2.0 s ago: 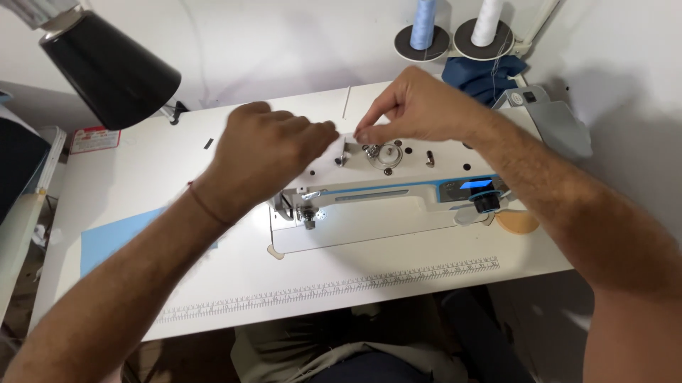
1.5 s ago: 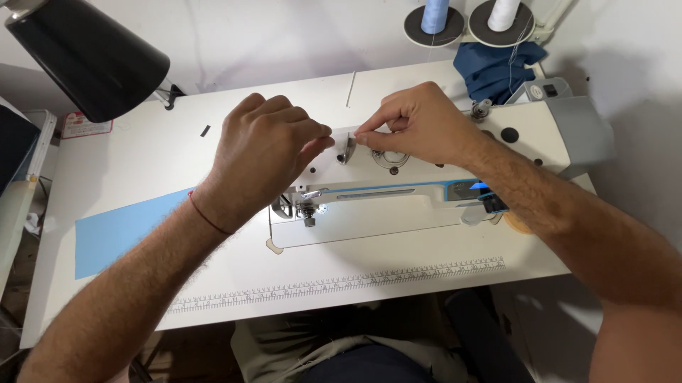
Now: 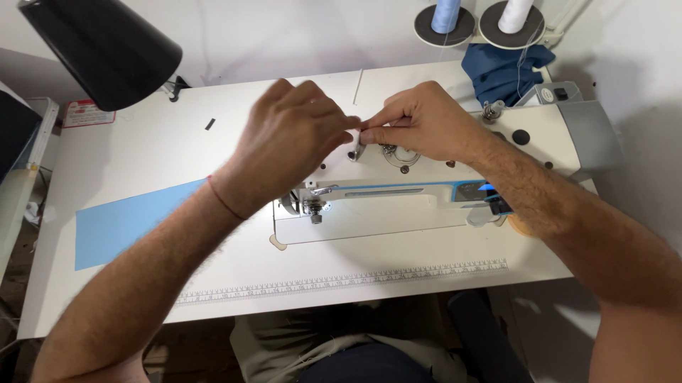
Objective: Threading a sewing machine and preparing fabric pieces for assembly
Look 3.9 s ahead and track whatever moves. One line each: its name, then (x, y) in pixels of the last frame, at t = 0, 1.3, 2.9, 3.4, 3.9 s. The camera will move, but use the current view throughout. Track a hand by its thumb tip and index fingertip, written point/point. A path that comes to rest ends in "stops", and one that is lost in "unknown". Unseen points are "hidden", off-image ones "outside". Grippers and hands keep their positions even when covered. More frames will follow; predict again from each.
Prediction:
left hand: (351, 133)/(358, 123) (349, 136)/(344, 134) unknown

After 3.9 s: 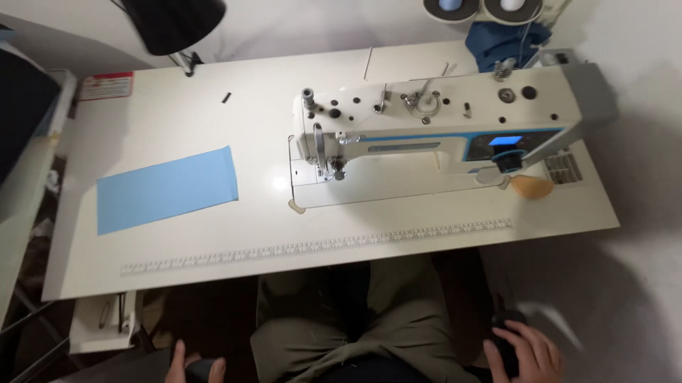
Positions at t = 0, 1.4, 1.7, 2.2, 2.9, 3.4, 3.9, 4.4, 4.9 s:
pale sewing thread: hidden hidden (395, 166) (414, 158) (433, 219) (395, 208) (410, 185) (378, 102) (395, 100)
black office chair with armrests: (508, 338) (499, 309) stops
right hand: (490, 343)/(498, 330) (360, 246)/(338, 232) (369, 256)/(369, 246) (414, 243)/(414, 242) (460, 210)/(442, 167) (504, 175)/(484, 156) (407, 216)/(399, 207) (511, 51)/(519, 45) (396, 103)/(401, 97)

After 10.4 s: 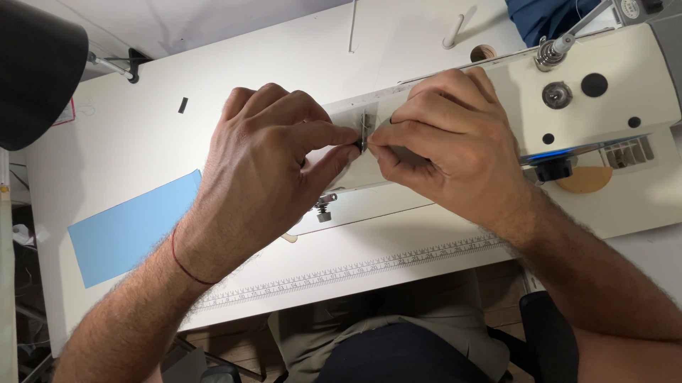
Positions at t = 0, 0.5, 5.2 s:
right hand: (370, 133)/(376, 137) (368, 136)/(375, 136) outside

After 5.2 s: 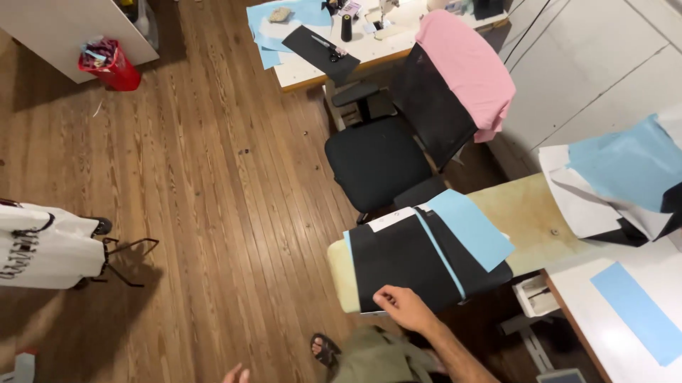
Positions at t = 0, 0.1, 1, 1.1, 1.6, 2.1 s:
black-handled scissors: (328, 47) (328, 47) (321, 15) (318, 14) outside hidden
right hand: (377, 296)/(377, 302) (359, 289)/(360, 292) (335, 54)/(338, 45) (333, 52)/(338, 45) (327, 40)/(333, 38) unknown

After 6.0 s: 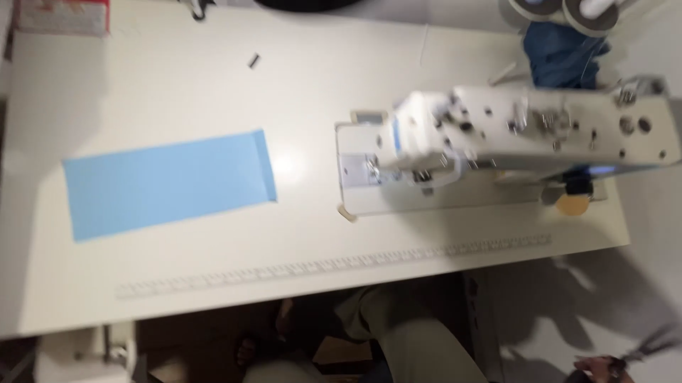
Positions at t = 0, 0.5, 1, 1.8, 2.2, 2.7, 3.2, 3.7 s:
black-handled scissors: (637, 355) (604, 382) outside (507, 305) (498, 291) (647, 270) (618, 232) (622, 210)
right hand: (558, 340)/(554, 344) outside/(556, 376) outside/(572, 371) (521, 336)/(547, 335) (510, 330)/(534, 322) (634, 286)/(620, 288) (620, 253)/(625, 262) (606, 226)/(632, 245)

